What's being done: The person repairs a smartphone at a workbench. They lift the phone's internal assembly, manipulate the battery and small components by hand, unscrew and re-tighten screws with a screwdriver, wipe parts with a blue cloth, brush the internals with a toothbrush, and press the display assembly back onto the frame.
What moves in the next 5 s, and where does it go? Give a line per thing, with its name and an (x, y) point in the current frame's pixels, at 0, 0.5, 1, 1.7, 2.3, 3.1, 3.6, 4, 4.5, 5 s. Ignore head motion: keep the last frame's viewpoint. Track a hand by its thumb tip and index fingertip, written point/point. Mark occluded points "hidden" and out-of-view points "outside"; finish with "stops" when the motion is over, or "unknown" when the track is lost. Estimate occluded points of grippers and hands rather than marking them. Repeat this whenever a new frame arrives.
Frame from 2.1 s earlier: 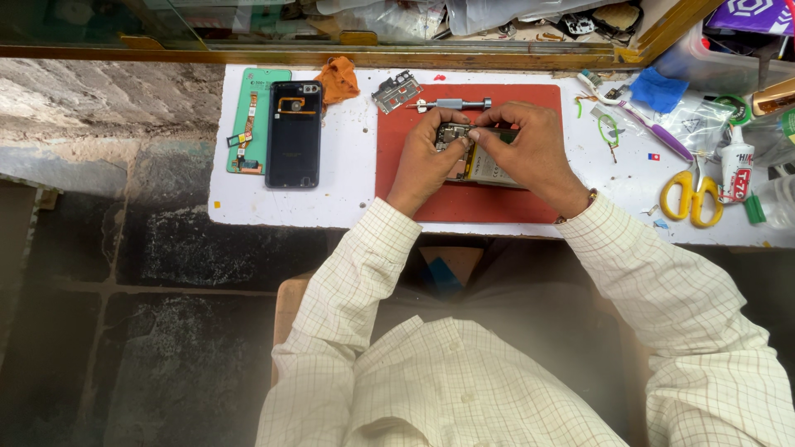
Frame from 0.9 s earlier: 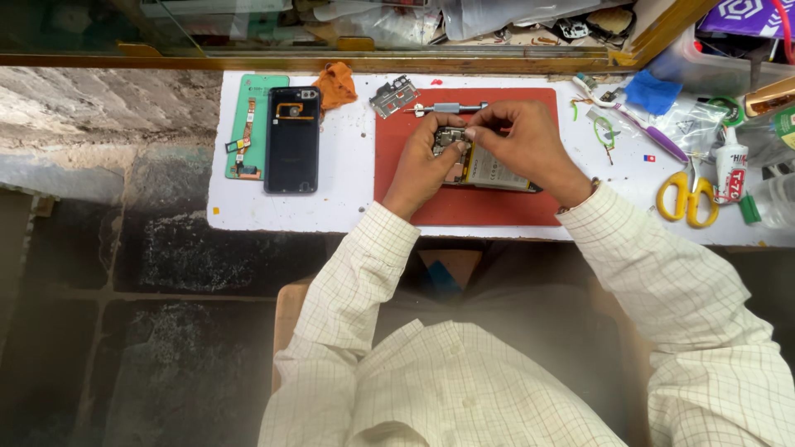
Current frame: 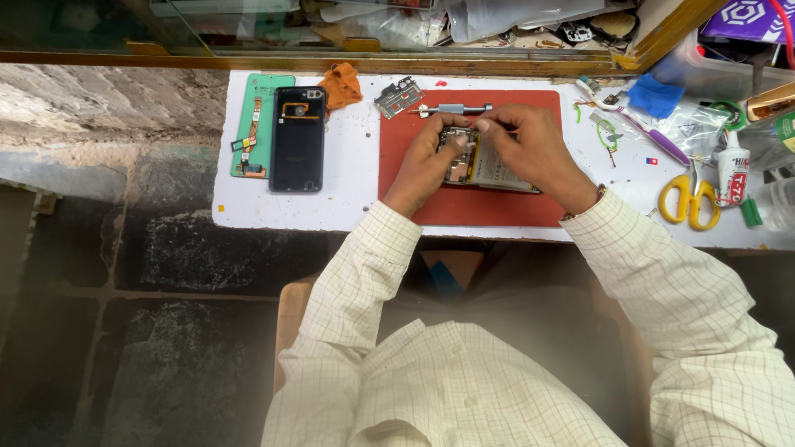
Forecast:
opened smartphone with exposed battery: (491, 165) (489, 168) (490, 168) (488, 168) (478, 174) stops
left hand: (466, 135)/(468, 126) (448, 150)/(466, 123) (460, 155)/(467, 122) (462, 156)/(470, 124) (441, 166)/(447, 133) (436, 215)/(432, 145) (437, 216)/(437, 189) (435, 217)/(437, 192) (429, 275)/(424, 266) (448, 295)/(442, 256)
right hand: (479, 123)/(475, 119) (468, 144)/(473, 124) (466, 132)/(469, 123) (467, 129)/(469, 123) (498, 201)/(506, 130) (499, 217)/(512, 144) (488, 237)/(490, 186) (485, 236)/(490, 192) (500, 279)/(506, 271) (470, 307)/(466, 295)

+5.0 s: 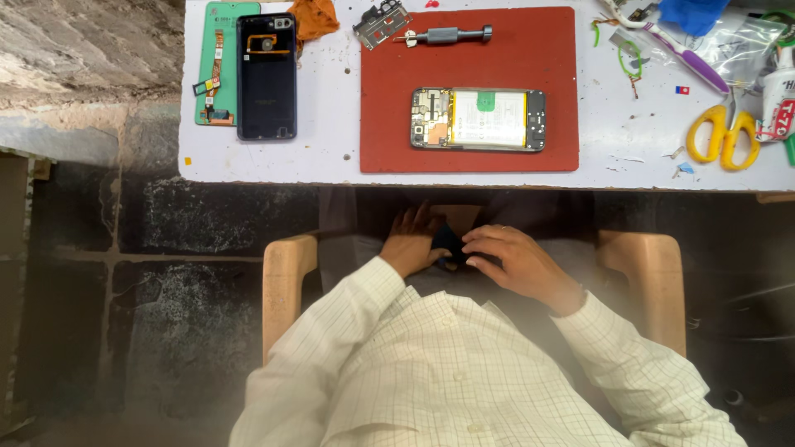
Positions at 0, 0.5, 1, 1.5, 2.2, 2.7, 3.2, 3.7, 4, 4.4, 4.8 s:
gray precision screwdriver: (446, 35) (446, 35) (446, 35) (446, 35) (446, 35) (450, 37) (559, 55) stops
blue cloth: (692, 12) (692, 12) (681, 3) (624, 76) (420, 169) (365, 170) (369, 138) (384, 145) (389, 138) stops
purple and white toothbrush: (679, 52) (679, 52) (679, 52) (679, 52) (679, 52) (679, 52) (679, 52) (687, 28) (462, 128) (510, 71) (483, 113)
left hand: (450, 252)/(443, 212) (427, 183)/(422, 188) (387, 163)/(359, 138) (418, 252)/(420, 216) (407, 163)/(412, 152) (360, 160)/(363, 150) (365, 127)/(366, 114) (372, 142)/(392, 124) (381, 156)/(418, 133) stops
right hand: (471, 263)/(467, 251) (600, 216)/(602, 202) (664, 30)/(656, 6) (614, 92)/(664, 56) (496, 133)/(491, 113) (463, 39)/(466, 27) (565, 67)/(571, 50) (688, 58)/(695, 43) (529, 142)/(506, 119) (552, 115)/(528, 87) (539, 130)/(516, 106)

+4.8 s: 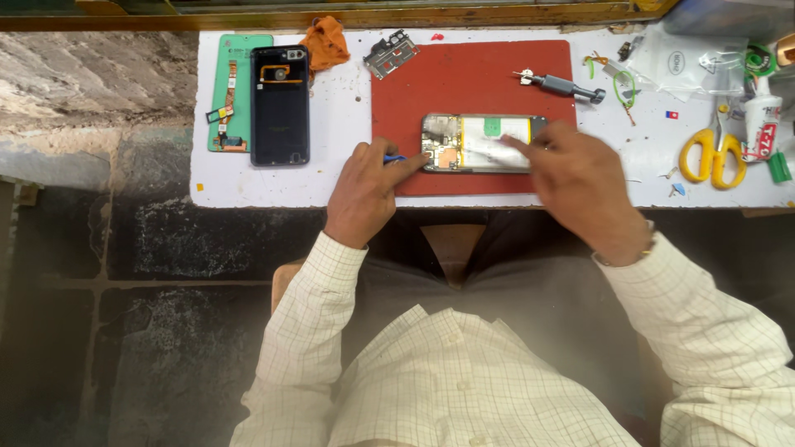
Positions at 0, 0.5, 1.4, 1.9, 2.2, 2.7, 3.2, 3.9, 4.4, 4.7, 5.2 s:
gray precision screwdriver: (560, 86) (560, 86) (560, 86) (560, 86) (560, 86) (560, 86) (560, 86) (566, 85) (569, 86) (557, 119) (485, 176)
blue cloth: (394, 159) (395, 158) (394, 157) (401, 165) (401, 164) (401, 164) (382, 163) (399, 182) (415, 183) (416, 180) (420, 178)
purple and white toothbrush: (499, 139) (543, 117) (494, 187) (477, 182) (481, 174) (505, 194) (643, 110) (656, 125) stops
left hand: (388, 176)/(422, 155) (389, 176)/(423, 156) (387, 175)/(422, 153) (388, 163)/(399, 139) (388, 164)/(401, 141) (387, 165)/(400, 140) (385, 162)/(375, 130) (401, 173)/(407, 164) (418, 171)/(425, 166) (423, 171)/(419, 162) (426, 165)/(418, 162)
right hand: (539, 152)/(517, 130) (575, 152)/(555, 124) (540, 223)/(510, 200) (521, 211)/(492, 188) (518, 207)/(490, 177) (550, 221)/(523, 199) (676, 140)/(661, 123) (569, 99)/(572, 83) (552, 89)/(559, 88) (540, 124)/(537, 113) (475, 186)/(475, 166)

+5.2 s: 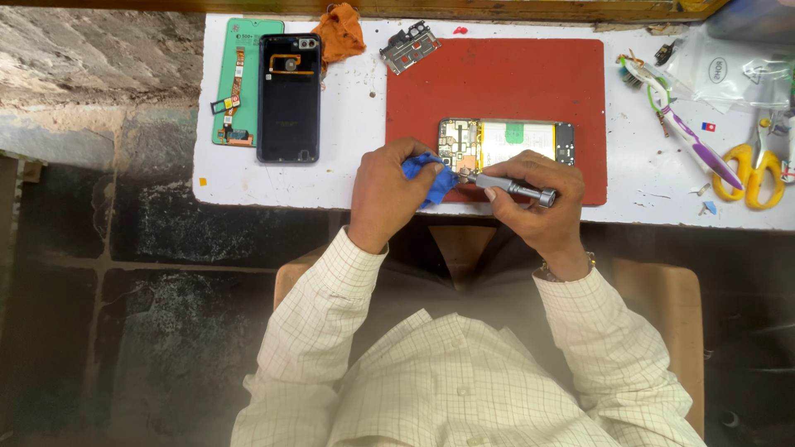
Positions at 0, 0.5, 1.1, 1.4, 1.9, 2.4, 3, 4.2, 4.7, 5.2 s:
gray precision screwdriver: (503, 185) (500, 186) (511, 187) (506, 184) (501, 182) (500, 178) (499, 174) (643, 113) (635, 112) (651, 120)
blue cloth: (431, 178) (431, 175) (427, 186) (432, 181) (432, 177) (431, 178) (432, 170) (373, 127) (354, 128) (354, 128)
metal motherboard cover plate: (409, 46) (409, 46) (409, 46) (409, 46) (409, 46) (409, 46) (409, 46) (409, 46) (405, 41) (455, 144)
left hand: (438, 165)/(430, 161) (440, 167)/(432, 165) (436, 178)/(431, 169) (438, 171)/(433, 163) (440, 167)/(433, 162) (440, 167)/(432, 162) (440, 156)/(430, 154) (380, 118)/(360, 86) (394, 58)/(381, 21) (413, 134)/(422, 128)
right hand: (489, 190)/(491, 169) (487, 191)/(487, 171) (495, 188)/(494, 173) (489, 188)/(492, 170) (488, 185)/(488, 168) (487, 184)/(487, 167) (488, 180)/(486, 160) (632, 126)/(640, 103) (624, 129)/(634, 109) (543, 177)/(558, 149)

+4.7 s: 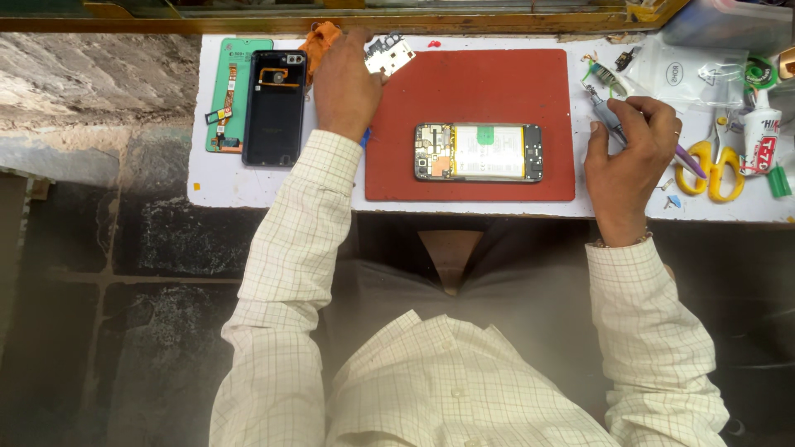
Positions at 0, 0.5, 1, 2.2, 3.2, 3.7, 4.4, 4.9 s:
metal motherboard cover plate: (389, 56) (432, 146) (445, 173) (548, 110) (534, 115) (455, 150) (439, 153) (439, 153)
left hand: (381, 73)/(368, 40) (397, 141)/(404, 135) (426, 159)/(433, 151) (401, 152)/(402, 132) (397, 152)/(398, 135) (391, 154)/(392, 140) (401, 179)/(425, 161) (405, 178)/(426, 166)
right hand: (600, 134)/(608, 114) (520, 178)/(532, 151) (462, 208)/(461, 174) (606, 115)/(527, 110) (583, 126)/(530, 100) (462, 189)/(468, 137) (444, 189)/(445, 138) (443, 192)/(438, 140)

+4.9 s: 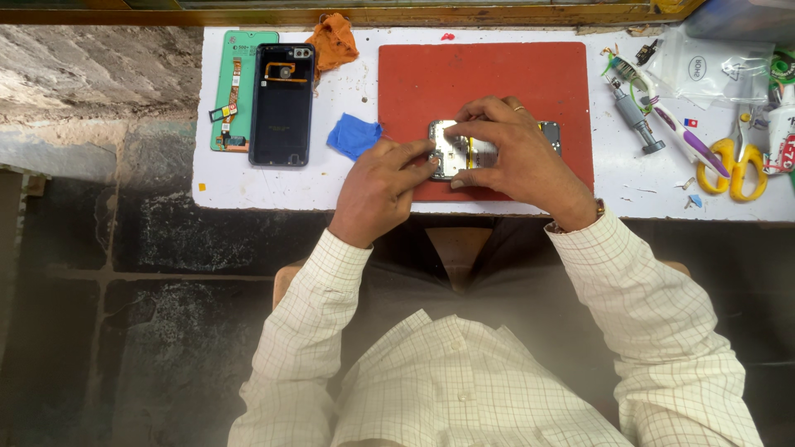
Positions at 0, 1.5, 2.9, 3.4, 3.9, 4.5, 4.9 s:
gray precision screwdriver: (634, 117) (634, 117) (634, 117) (609, 94) (505, 77) (509, 52) (500, 60)
left hand: (414, 176)/(436, 163) (409, 176)/(432, 161) (444, 166)/(438, 139) (437, 130)/(431, 88) (481, 72)/(486, 64) (470, 50)/(482, 40) (472, 67)/(472, 58)
right hand: (453, 189)/(448, 136) (453, 189)/(446, 144) (646, 125)/(644, 115) (591, 101)/(596, 86) (506, 82)/(497, 67) (461, 74)/(476, 61) (458, 77)/(471, 61)

